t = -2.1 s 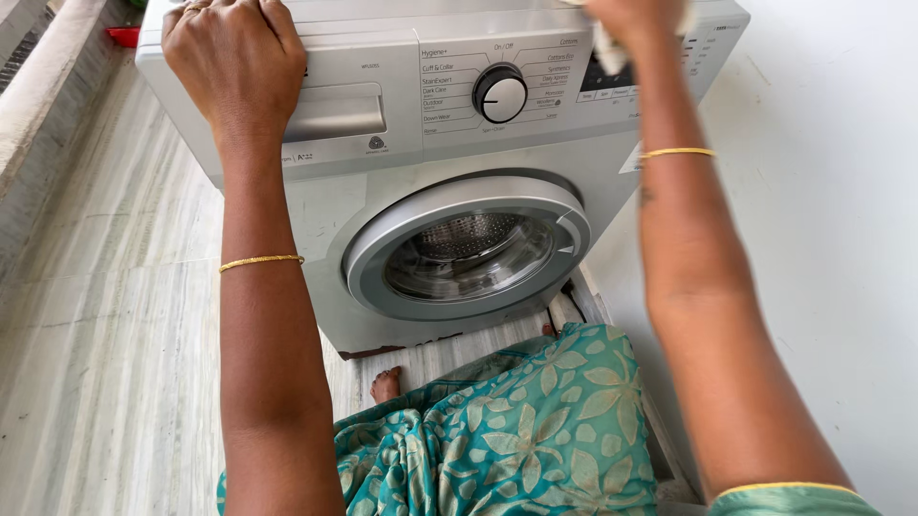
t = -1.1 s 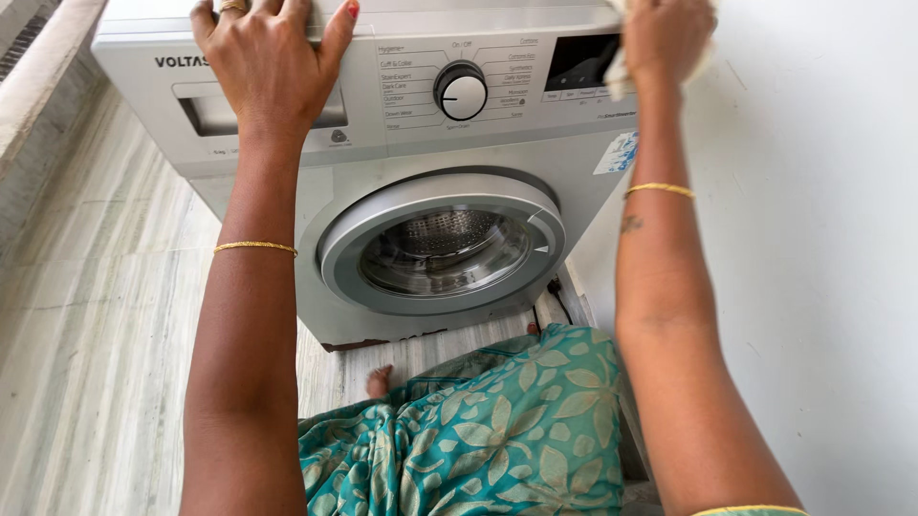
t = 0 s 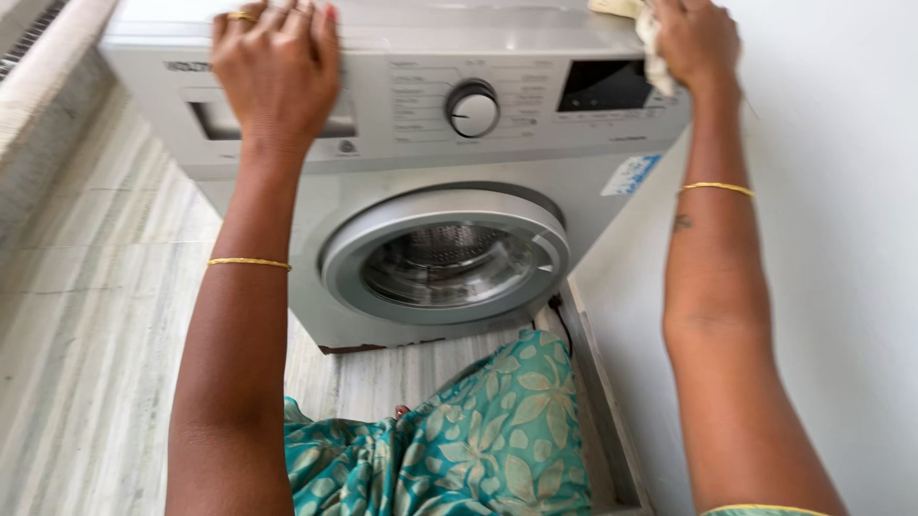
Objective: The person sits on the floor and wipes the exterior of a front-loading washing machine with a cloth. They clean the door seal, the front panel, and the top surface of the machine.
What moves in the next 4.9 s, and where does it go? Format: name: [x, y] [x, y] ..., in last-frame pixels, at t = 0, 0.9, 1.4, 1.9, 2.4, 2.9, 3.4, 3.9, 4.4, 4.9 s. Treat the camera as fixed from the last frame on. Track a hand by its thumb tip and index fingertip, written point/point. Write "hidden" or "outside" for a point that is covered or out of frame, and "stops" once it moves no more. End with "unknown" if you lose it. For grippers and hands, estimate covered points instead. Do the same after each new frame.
cream floral cloth: [648, 32] [388, 28] [639, 8] [378, 16] [472, 25] [406, 99] [352, 160] [306, 212] [347, 143] [271, 144]
left hand: [317, 9]/[307, 30] outside unknown
right hand: [662, 1]/[659, 13] [368, 26]/[364, 6] [605, 2]/outside unknown

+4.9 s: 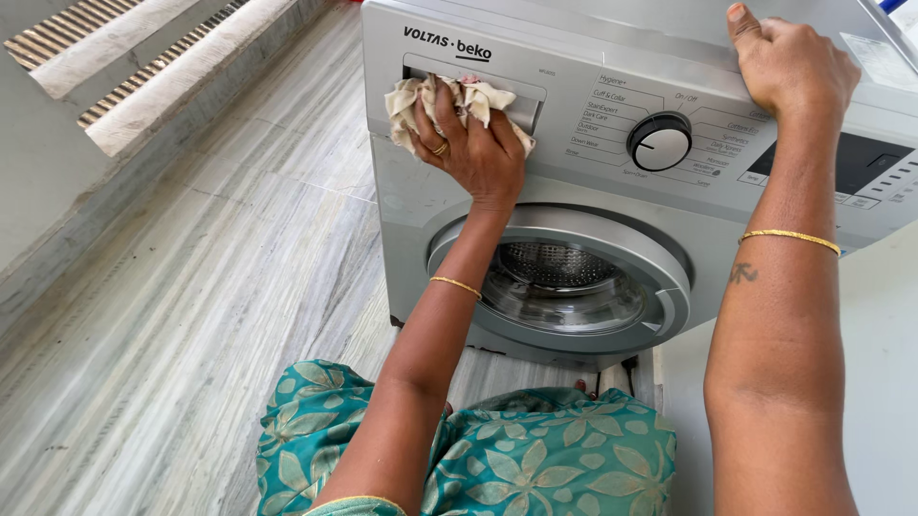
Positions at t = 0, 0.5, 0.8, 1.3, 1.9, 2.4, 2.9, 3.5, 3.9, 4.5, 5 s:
cream floral cloth: [459, 112] [503, 131] [431, 150] [430, 74] outside outside [683, 19] [577, 14] [898, 99] [662, 22] [814, 91]
left hand: [495, 112]/[482, 101] [530, 152]/[522, 134] [442, 173]/[445, 161] [439, 119]/[441, 81] [584, 7]/outside [678, 23]/outside outside outside outside outside outside
right hand: [736, 20]/[751, 62] [743, 32]/[763, 52] [742, 32]/[771, 55] [744, 21]/[776, 38] [728, 27]/[743, 16] [753, 5]/[758, 2] outside [531, 19]/outside [828, 87]/[827, 81] [602, 37]/[583, 36] [755, 79]/[771, 51]

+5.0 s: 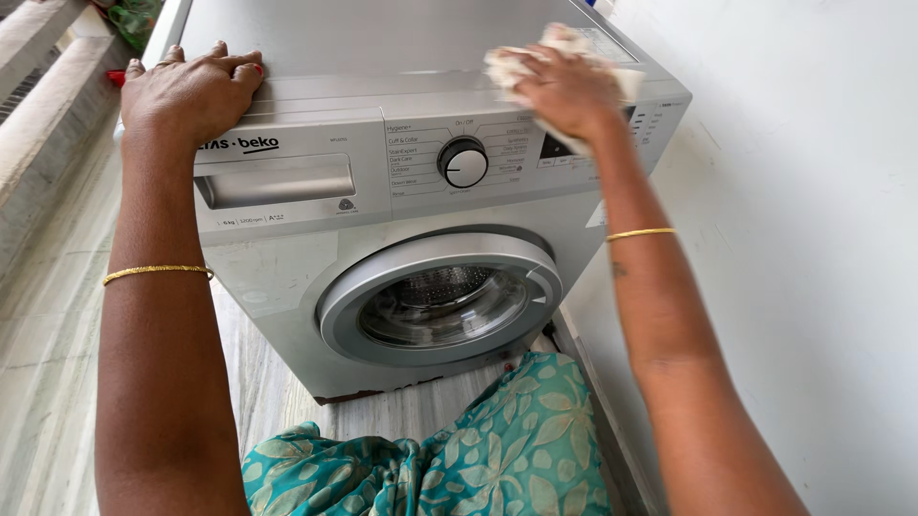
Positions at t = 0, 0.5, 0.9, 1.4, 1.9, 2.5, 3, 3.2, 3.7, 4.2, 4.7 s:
cream floral cloth: [559, 75] [530, 52] [420, 66] [592, 148] [604, 123] [393, 89] [413, 208] [535, 189] [536, 73] [628, 75] [304, 71]
left hand: [248, 69]/[252, 53] [245, 64]/[233, 28] [250, 63]/[236, 17] [252, 69]/[220, 15] [251, 73]/[224, 28] [241, 68]/[231, 42] [244, 68]/[231, 40] [225, 52]/[215, 42] [398, 82]/[369, 77] [282, 101]/[257, 79] [229, 103]/[214, 89]
right hand: [513, 79]/[518, 50] [460, 58]/[473, 31] [373, 82]/[385, 51] [534, 188]/[528, 162] [544, 177]/[546, 142] [352, 126]/[340, 85] [440, 229]/[388, 252] [547, 221]/[501, 225] [496, 85]/[502, 44] [616, 65]/[601, 35] [265, 103]/[256, 75]

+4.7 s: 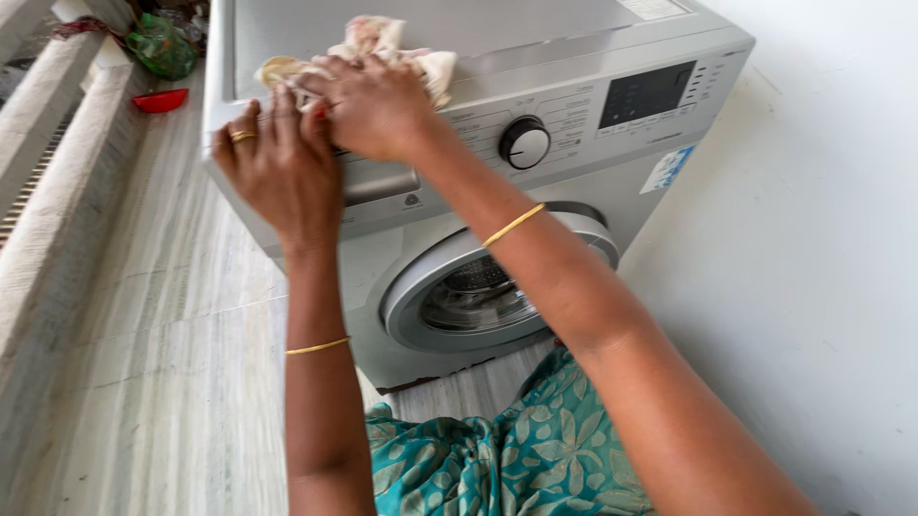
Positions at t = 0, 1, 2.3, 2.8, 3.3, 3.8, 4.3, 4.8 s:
cream floral cloth: [366, 64] [521, 62] [685, 23] [411, 62] [615, 34] [394, 78] [277, 25] outside
left hand: [315, 104]/[290, 92] [302, 113]/[292, 93] [386, 102]/[374, 94] [392, 75]/[289, 15] [337, 79]/[292, 54] [371, 131]/[306, 96] [373, 142]/[298, 110] [368, 134]/[297, 103]
right hand: [335, 102]/[319, 74] [512, 89]/[498, 55] [698, 29]/[680, 8] [369, 102]/[356, 48] [598, 47]/[581, 18] [415, 105]/[361, 87] [276, 38]/[251, 12] outside

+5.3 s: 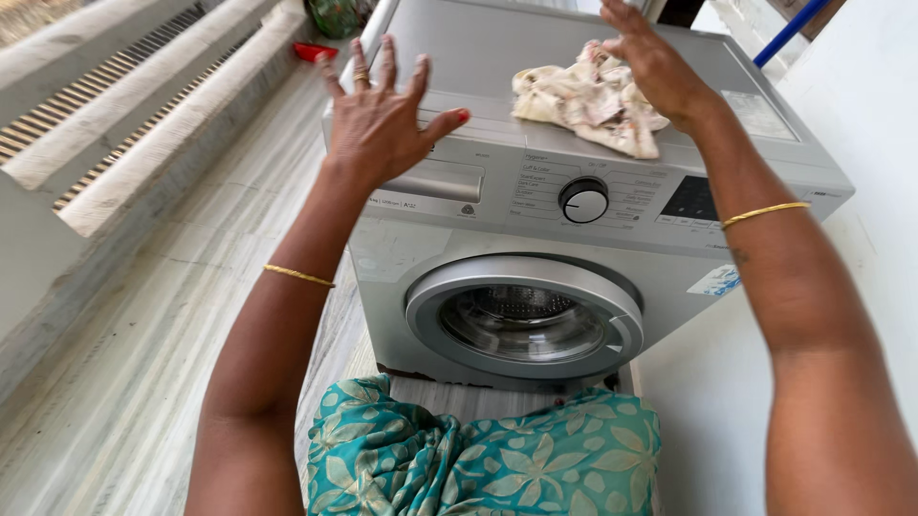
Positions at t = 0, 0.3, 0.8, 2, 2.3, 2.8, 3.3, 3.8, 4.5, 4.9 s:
cream floral cloth: [591, 100] [591, 100] [523, 115] [367, 107] [399, 70] [582, 150] [417, 26] [703, 91] [611, 156] [497, 124]
left hand: [475, 114]/[438, 56] [667, 98]/[639, 48] [583, 125]/[559, 126] [440, 104]/[424, 107] [489, 72]/[469, 70] [616, 178]/[576, 188] [507, 61]/[485, 45] [743, 134]/[744, 120] [647, 114]/[647, 59] [435, 75]/[423, 38]
right hand: [622, 49]/[618, 2] [732, 99]/[732, 70] [722, 120]/[725, 103] [735, 128]/[753, 109] [728, 113]/[750, 90] [722, 137]/[729, 111] [750, 120]/[794, 75] [756, 127]/[810, 81] [782, 115]/[797, 89] [425, 124]/[449, 105]

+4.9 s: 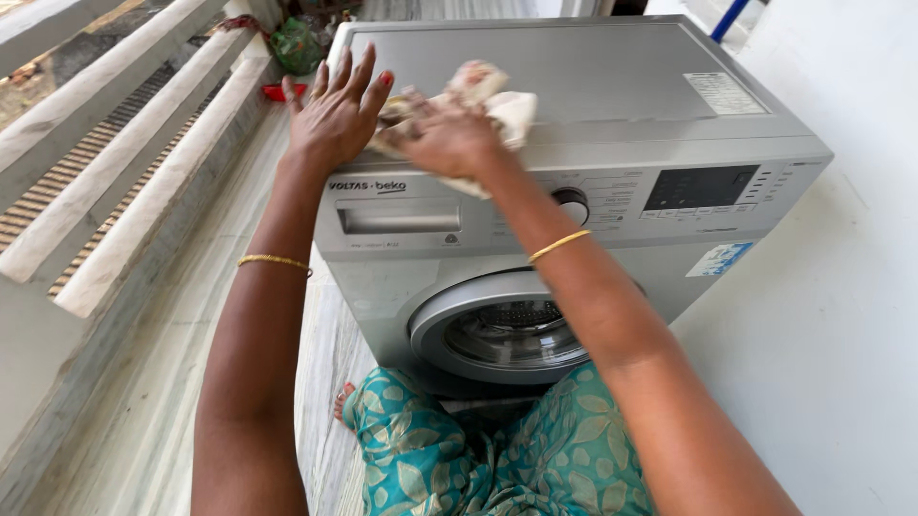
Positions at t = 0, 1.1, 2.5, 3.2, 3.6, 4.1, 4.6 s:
cream floral cloth: [462, 118] [471, 94] [629, 109] [768, 135] [672, 217] [744, 207] [732, 141]
left hand: [391, 80]/[372, 42] [415, 97]/[385, 32] [397, 84]/[370, 46] [388, 71]/[370, 66] [490, 126]/[454, 109] stops
right hand: [391, 132]/[411, 105] [434, 142]/[425, 130] [563, 117]/[558, 94] [702, 145]/[704, 121] [608, 238]/[607, 215] [658, 222]/[681, 192] [676, 160]/[685, 126]

